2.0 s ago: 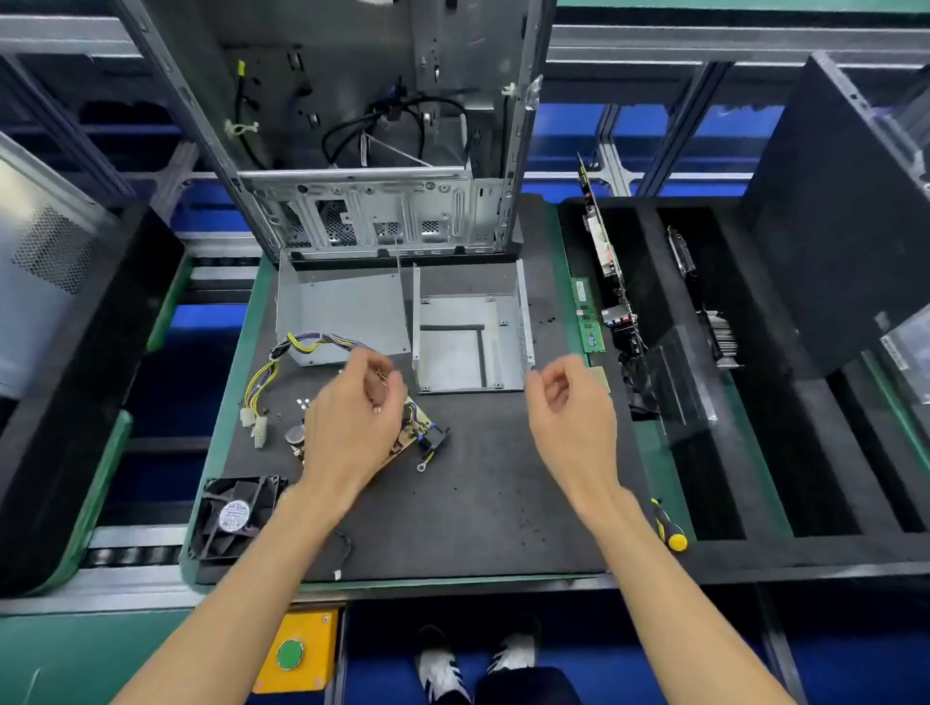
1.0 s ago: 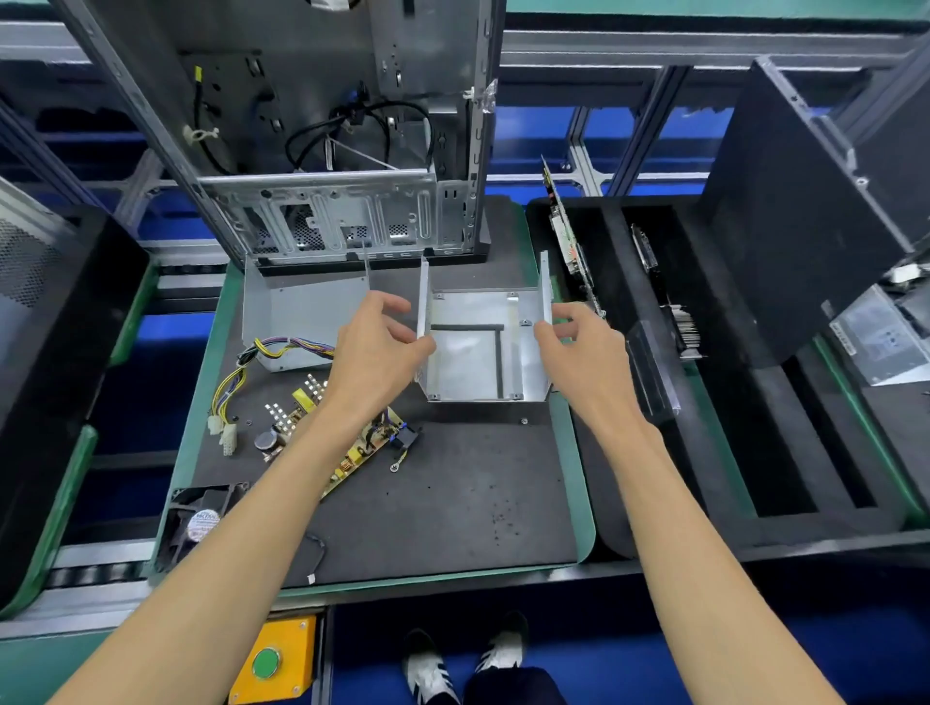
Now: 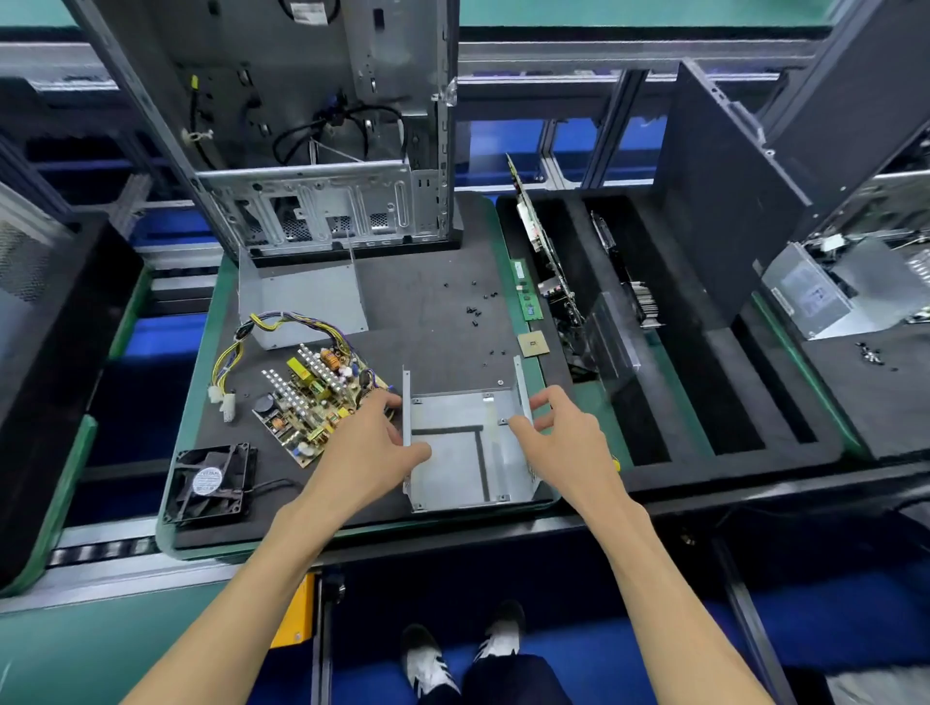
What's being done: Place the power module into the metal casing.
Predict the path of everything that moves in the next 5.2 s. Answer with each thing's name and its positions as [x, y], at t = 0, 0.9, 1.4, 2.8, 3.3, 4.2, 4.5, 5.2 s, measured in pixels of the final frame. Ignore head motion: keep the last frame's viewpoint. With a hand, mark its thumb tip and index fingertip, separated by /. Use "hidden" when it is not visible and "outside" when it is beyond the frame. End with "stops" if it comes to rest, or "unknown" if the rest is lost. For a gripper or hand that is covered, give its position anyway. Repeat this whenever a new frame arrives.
power module circuit board with wires: [314, 397] [314, 397] [292, 403] [309, 353] [456, 376] [440, 415] [438, 422] [464, 427]
left hand: [422, 446]/[408, 407] [308, 406]/[299, 392] [273, 424]/[257, 394] [191, 312]/[161, 271] [359, 303]/[379, 298] [347, 349]/[369, 351] [350, 354]/[373, 354] [464, 466]/[455, 388]
right hand: [514, 416]/[529, 409] [385, 356]/[394, 342] [265, 414]/[318, 332] [318, 367]/[308, 286] [466, 400]/[439, 330] [446, 423]/[428, 385] [449, 436]/[428, 400] [512, 362]/[504, 347]

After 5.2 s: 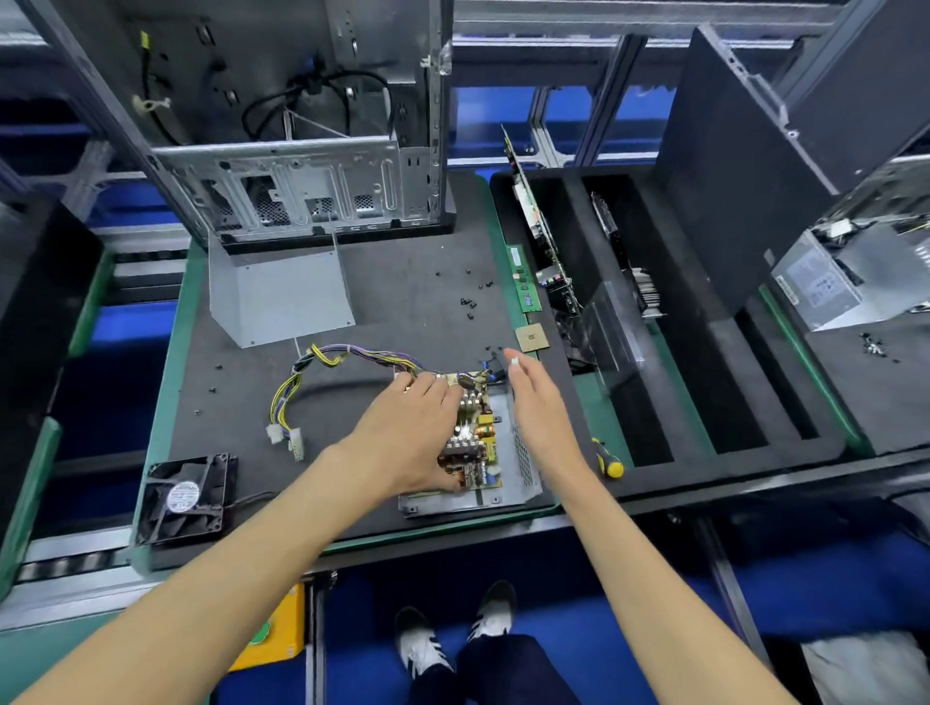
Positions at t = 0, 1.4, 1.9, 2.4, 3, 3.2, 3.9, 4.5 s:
metal power supply casing with perforated side: [480, 451] [463, 446] [398, 427] [382, 409] [395, 417] stops
power module circuit board with wires: [462, 436] [448, 451] [387, 431] [371, 414] [380, 418] [381, 418] [394, 406] [394, 406]
left hand: [462, 475]/[451, 390] [405, 414]/[382, 404] [336, 399]/[340, 384] [331, 382]/[293, 357] [384, 429]/[379, 367] [384, 427]/[380, 363] [496, 375]/[512, 376] [472, 349]/[485, 349]
right hand: [512, 363]/[503, 346] [509, 372]/[504, 355] [444, 352]/[442, 337] [422, 341]/[427, 324] [420, 350]/[432, 331] [421, 351]/[431, 333] [585, 434]/[606, 423] [613, 404]/[621, 411]

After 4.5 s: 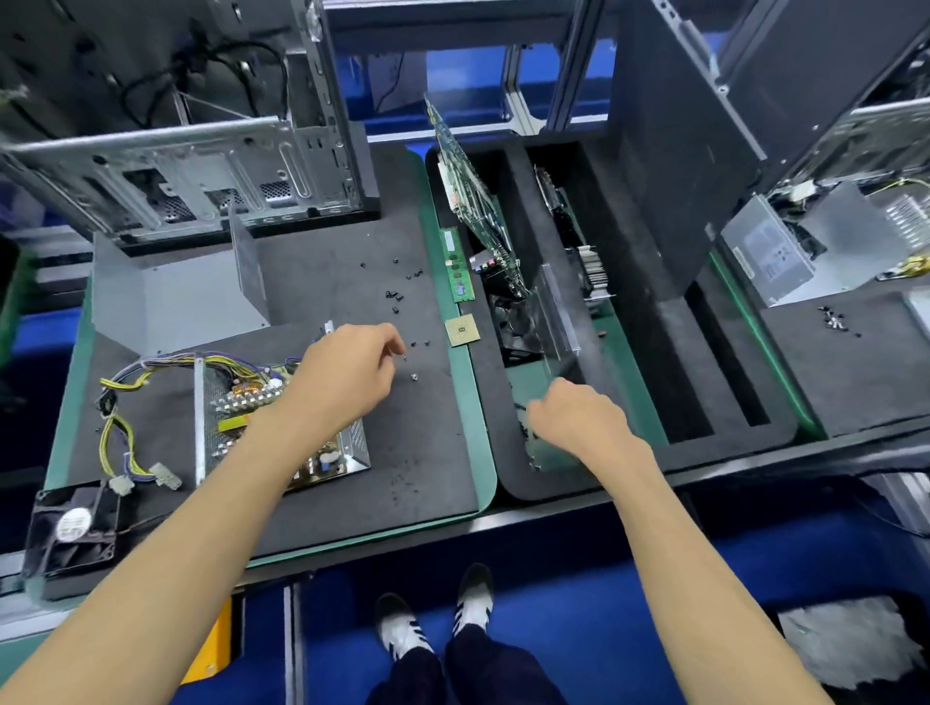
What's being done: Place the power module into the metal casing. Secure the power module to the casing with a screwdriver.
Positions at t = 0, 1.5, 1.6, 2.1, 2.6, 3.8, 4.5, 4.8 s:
metal power supply casing with perforated side: [276, 422] [276, 422] [276, 422] [276, 422] [276, 422] [276, 422] [282, 424] [294, 428]
yellow and black screwdriver: hidden [489, 297] [483, 296] [465, 278] [476, 277] [466, 282] [363, 320] [338, 335]
left hand: [380, 351]/[397, 349] [361, 288]/[379, 284] [342, 286]/[359, 274] [378, 287]/[385, 278] [413, 271]/[418, 268] [381, 308]/[393, 303] [268, 386]/[263, 362] [258, 386]/[269, 364]
right hand: [541, 400]/[553, 406] [494, 304]/[475, 319] [488, 304]/[467, 310] [467, 292]/[457, 299] [479, 294]/[467, 300] [470, 299]/[458, 303] [314, 333]/[344, 319] [332, 353]/[323, 336]

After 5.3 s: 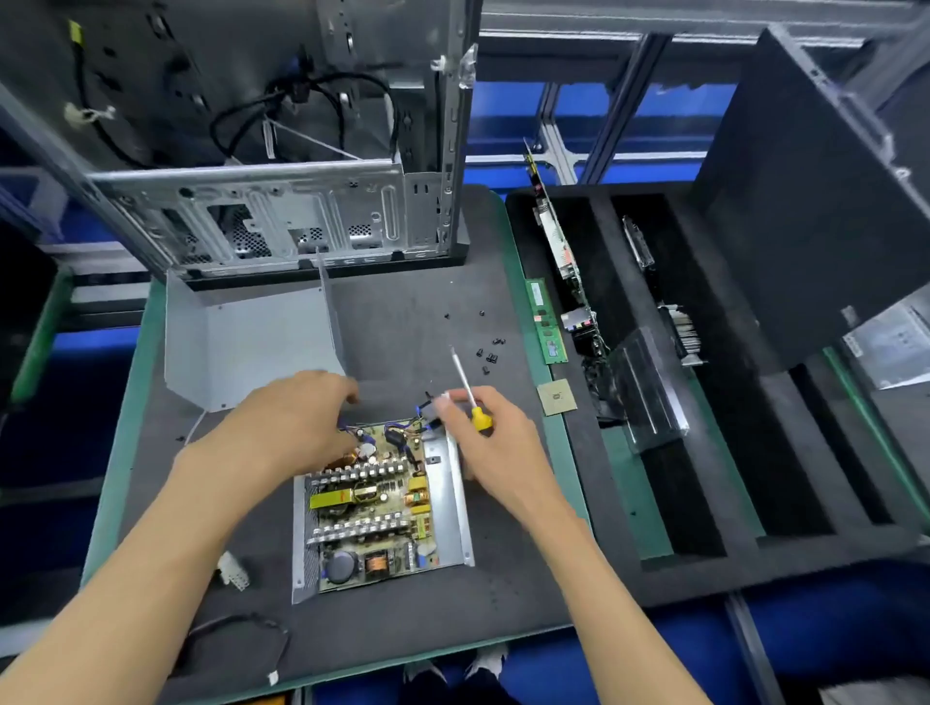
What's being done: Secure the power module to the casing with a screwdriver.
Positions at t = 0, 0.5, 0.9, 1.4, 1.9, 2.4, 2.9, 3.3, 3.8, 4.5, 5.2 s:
yellow and black screwdriver: [478, 416] [581, 382] [580, 372] [576, 367] [524, 371] [505, 406] [490, 430] [450, 449] [451, 448] [459, 396] [432, 347]
small black screw: hidden hidden hidden hidden [508, 342] [463, 363] [418, 366] [374, 393] [388, 361] [385, 333] [352, 371]
left hand: [354, 434]/[358, 395] [481, 353]/[484, 346] [485, 334]/[493, 339] [488, 327]/[493, 328] [499, 328]/[505, 336] [458, 356]/[467, 361] [411, 368]/[424, 370] [368, 387]/[380, 399] [382, 354]/[393, 363] [405, 453]/[404, 411] [388, 480]/[412, 453]
right hand: [440, 400]/[443, 407] [570, 395]/[548, 405] [570, 385]/[552, 392] [566, 374]/[546, 385] [528, 371]/[514, 396] [505, 401]/[489, 434] [477, 417]/[463, 456] [432, 436]/[415, 472] [432, 466]/[439, 444] [460, 410]/[472, 392] [431, 345]/[453, 316]

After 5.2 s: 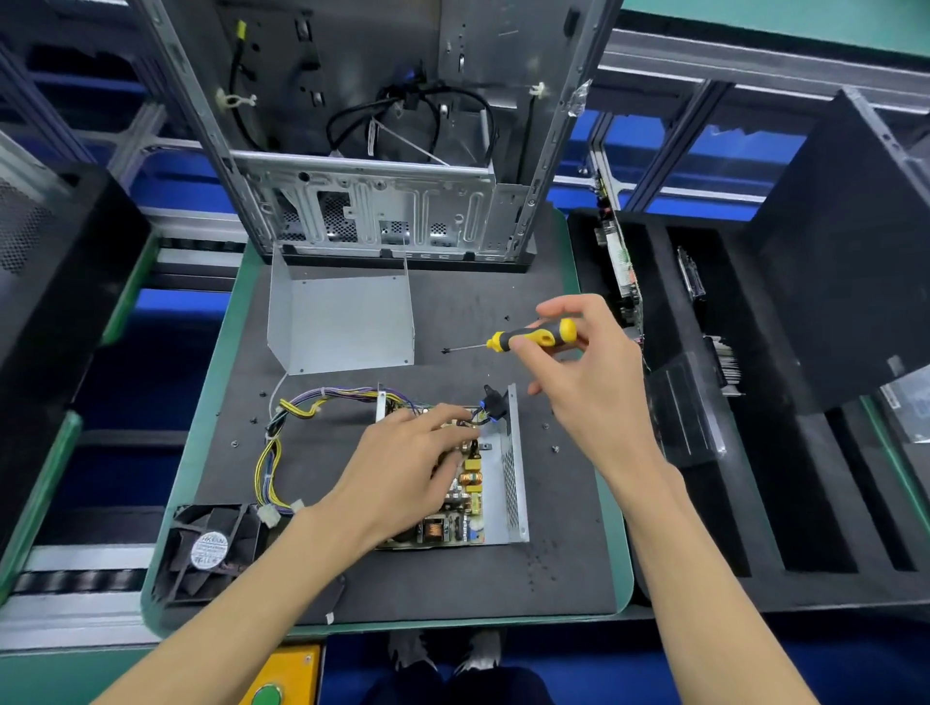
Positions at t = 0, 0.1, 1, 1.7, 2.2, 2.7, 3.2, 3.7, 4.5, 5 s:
yellow and black screwdriver: [520, 339] [520, 329] [484, 345] [484, 351] [483, 359] [483, 351] [489, 348] [487, 343] [484, 346] [527, 325]
left hand: [452, 455]/[475, 435] [453, 461]/[477, 439] [448, 476]/[479, 440] [453, 477]/[480, 441] [455, 472]/[481, 440] [499, 339]/[470, 329] [510, 351]/[502, 322] [498, 353]/[510, 343] [513, 353]/[496, 330] [544, 306]/[513, 315]
right hand: [520, 337]/[543, 314] [513, 329]/[528, 321] [469, 343]/[483, 349] [470, 349]/[483, 357] [450, 355]/[505, 360] [470, 357]/[497, 376] [482, 372]/[494, 384] [476, 371]/[497, 384] [471, 369]/[487, 389] [491, 347]/[507, 369]

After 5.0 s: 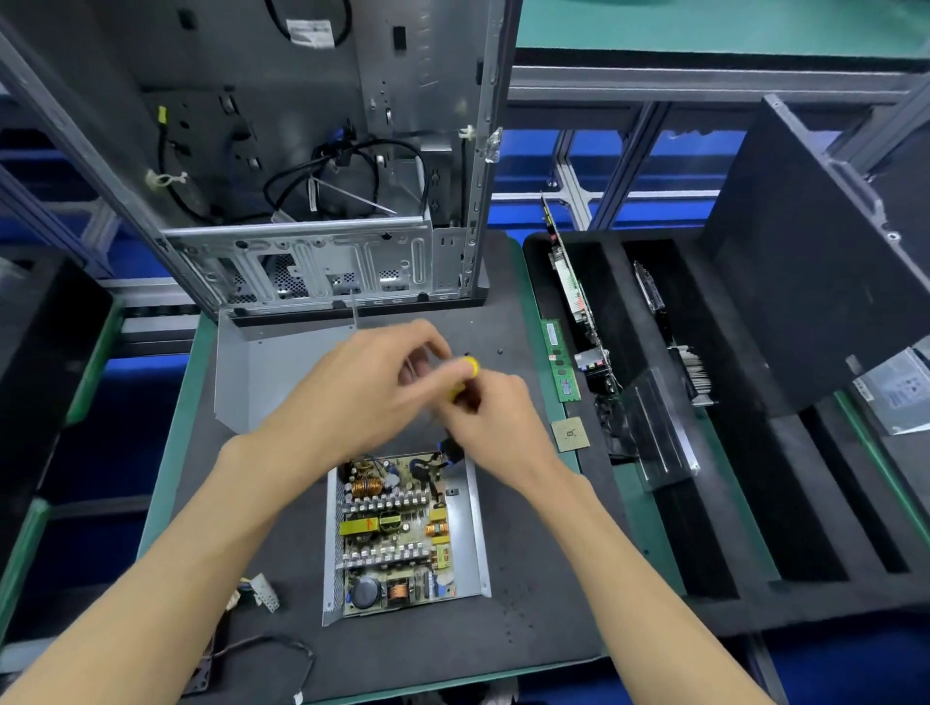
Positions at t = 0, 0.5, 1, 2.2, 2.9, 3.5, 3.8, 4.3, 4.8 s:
yellow and black screwdriver: [465, 374] [575, 383] [582, 384] [464, 392] [460, 415] [470, 414] [492, 406] [467, 414] [467, 414]
small black screw: hidden hidden [482, 360] [364, 388] [349, 411] [368, 388] [407, 399] [381, 422] [381, 423]
left hand: [470, 360]/[447, 368] [459, 358]/[466, 356] [475, 353]/[477, 354] [351, 391]/[365, 385] [345, 411]/[361, 407] [336, 394]/[350, 408] [285, 470]/[290, 435] [292, 446]/[317, 450] [316, 432]/[341, 433]
right hand: [438, 396]/[454, 418] [569, 379]/[575, 390] [580, 376]/[586, 391] [465, 379]/[474, 411] [461, 399]/[462, 432] [475, 399]/[472, 423] [508, 384]/[493, 404] [482, 393]/[468, 411] [480, 395]/[470, 412]

